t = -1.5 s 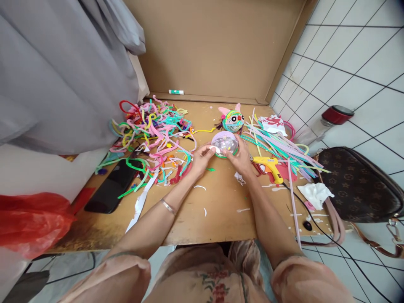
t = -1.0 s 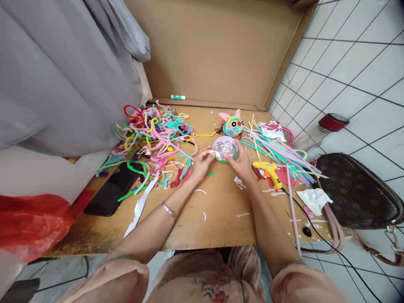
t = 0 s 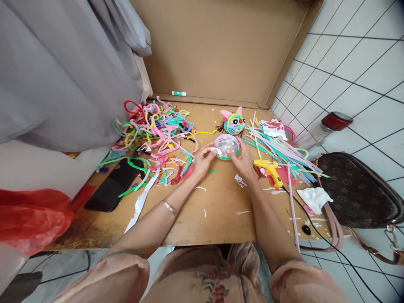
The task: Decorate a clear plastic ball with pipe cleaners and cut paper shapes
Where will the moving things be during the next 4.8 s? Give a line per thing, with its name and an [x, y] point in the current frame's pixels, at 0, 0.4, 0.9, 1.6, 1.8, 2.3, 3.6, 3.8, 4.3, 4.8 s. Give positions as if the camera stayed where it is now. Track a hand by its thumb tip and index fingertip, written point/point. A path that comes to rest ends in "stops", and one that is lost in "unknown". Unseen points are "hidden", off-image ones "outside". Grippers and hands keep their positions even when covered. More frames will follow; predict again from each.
white oval paper cutout: [217, 151] [216, 150] [215, 150] [212, 149] [213, 150] [213, 150] [208, 157] [204, 163] [206, 163] [212, 157]
left hand: [218, 150]/[217, 152] [217, 149]/[216, 152] [218, 150]/[217, 152] [215, 150]/[214, 151] [216, 150]/[215, 152] [217, 150]/[216, 152] [207, 156]/[205, 164] [205, 160]/[201, 170] [207, 160]/[203, 170] [210, 162]/[205, 174]
right hand: [227, 149]/[234, 138] [231, 147]/[237, 136] [236, 144]/[234, 140] [243, 142]/[235, 139] [242, 143]/[234, 140] [236, 146]/[236, 141] [217, 159]/[216, 156] [208, 165]/[206, 166] [211, 165]/[208, 167] [217, 159]/[219, 161]

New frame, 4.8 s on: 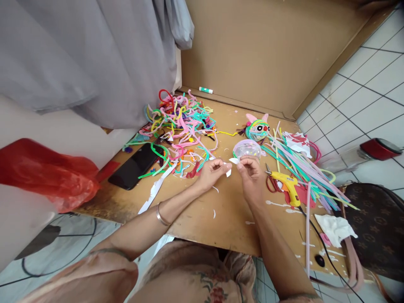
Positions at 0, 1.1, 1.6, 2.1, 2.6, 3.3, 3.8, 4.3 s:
white half-round paper piece: [229, 173] [230, 188] stops
left hand: [232, 165]/[223, 175] [234, 171]/[229, 170] [233, 165]/[228, 168] [228, 159]/[224, 165] [233, 166]/[231, 168] [231, 165]/[227, 168] [233, 167]/[229, 163] [233, 167]/[227, 167]
right hand: [239, 164]/[240, 166] [238, 164]/[238, 165] [252, 159]/[247, 161] [240, 164]/[241, 168] [239, 164]/[240, 168] [233, 168]/[234, 159] [233, 167]/[233, 165] [234, 169]/[234, 172]

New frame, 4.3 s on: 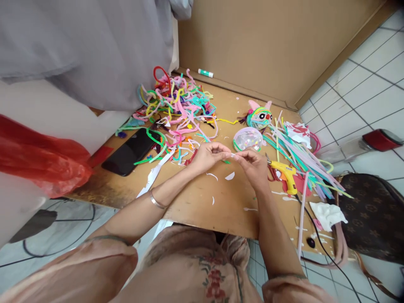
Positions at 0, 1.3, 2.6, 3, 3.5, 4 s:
left hand: [234, 154]/[228, 155] [228, 149]/[224, 148] [235, 158]/[232, 156] [233, 153]/[229, 151] stops
right hand: [235, 157]/[234, 160] [235, 175]/[229, 178] [236, 159]/[237, 154] stops

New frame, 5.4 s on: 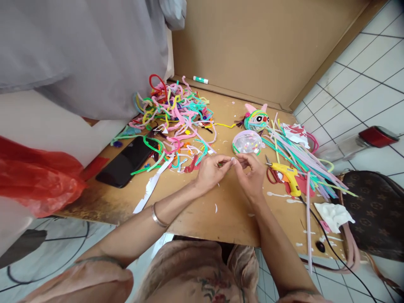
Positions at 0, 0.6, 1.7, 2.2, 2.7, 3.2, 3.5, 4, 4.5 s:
white oval paper cutout: [233, 159] [233, 160] [235, 165] [236, 165] [235, 165] [228, 153] [225, 149] [220, 145] [225, 149]
red-handled scissors: [271, 173] [271, 173] [272, 174] [273, 174] [272, 177] [263, 184] [281, 185] [242, 149] [239, 153]
left hand: [232, 162]/[234, 163] [232, 163]/[233, 168] [237, 166]/[235, 167] [237, 165]/[236, 167] [237, 166]/[236, 167] [231, 153]/[227, 154] [229, 150]/[225, 151] [225, 145]/[222, 148] [228, 150]/[225, 151]
right hand: [236, 161]/[235, 159] [235, 160]/[234, 165] [278, 181]/[274, 184] [275, 180]/[273, 182] [280, 183]/[277, 186] [267, 194]/[264, 190] [274, 191]/[279, 176] [229, 149]/[243, 144] [227, 154]/[239, 149]

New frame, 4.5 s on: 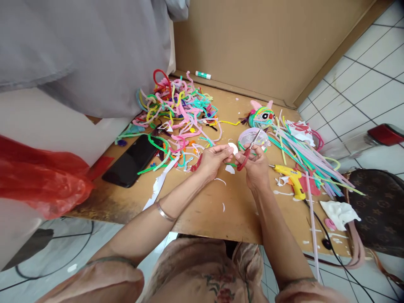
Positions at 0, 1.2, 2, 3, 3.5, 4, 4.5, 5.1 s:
white oval paper cutout: [233, 148] [239, 152] [239, 152] [238, 153] [237, 151] [224, 137] [226, 140] [226, 141]
red-handled scissors: [247, 152] [251, 156] [252, 158] [250, 158] [251, 156] [233, 165] stops
left hand: [237, 149]/[233, 150] [241, 151]/[238, 150] [240, 150]/[237, 153] [240, 150]/[237, 152] [240, 153]/[234, 156] [231, 139]/[225, 142] [234, 141]/[228, 146] [233, 140]/[228, 148]
right hand: [236, 153]/[247, 148] [237, 160]/[249, 152] [237, 162]/[250, 153] [237, 160]/[249, 153] [238, 159]/[247, 151] [223, 166]/[225, 159] [221, 161]/[223, 158] [223, 160]/[225, 157]

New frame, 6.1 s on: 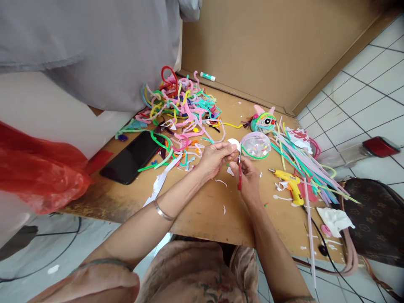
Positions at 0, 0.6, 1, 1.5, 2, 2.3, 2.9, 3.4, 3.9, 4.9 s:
white oval paper cutout: [234, 144] [236, 146] [236, 146] [237, 150] [236, 151] [236, 153] [232, 157] [228, 164] [228, 166] [241, 160]
red-handled scissors: [240, 168] [243, 171] [244, 172] [245, 173] [246, 174] [245, 173] [244, 176] [241, 178] [241, 179] [255, 169]
left hand: [241, 146]/[235, 151] [242, 149]/[236, 153] [242, 149]/[236, 153] [241, 154]/[236, 158] [240, 155]/[233, 158] [238, 158]/[233, 162] [233, 162]/[228, 165] [226, 168]/[223, 171] [225, 169]/[224, 172] [246, 165]/[239, 167]
right hand: [230, 164]/[232, 165] [231, 167]/[233, 169] [231, 167]/[235, 172] [233, 168]/[235, 170] [232, 171]/[236, 173] [231, 172]/[232, 169] [231, 175]/[232, 173] [229, 178]/[230, 175] [228, 179]/[232, 178] [240, 168]/[248, 162]

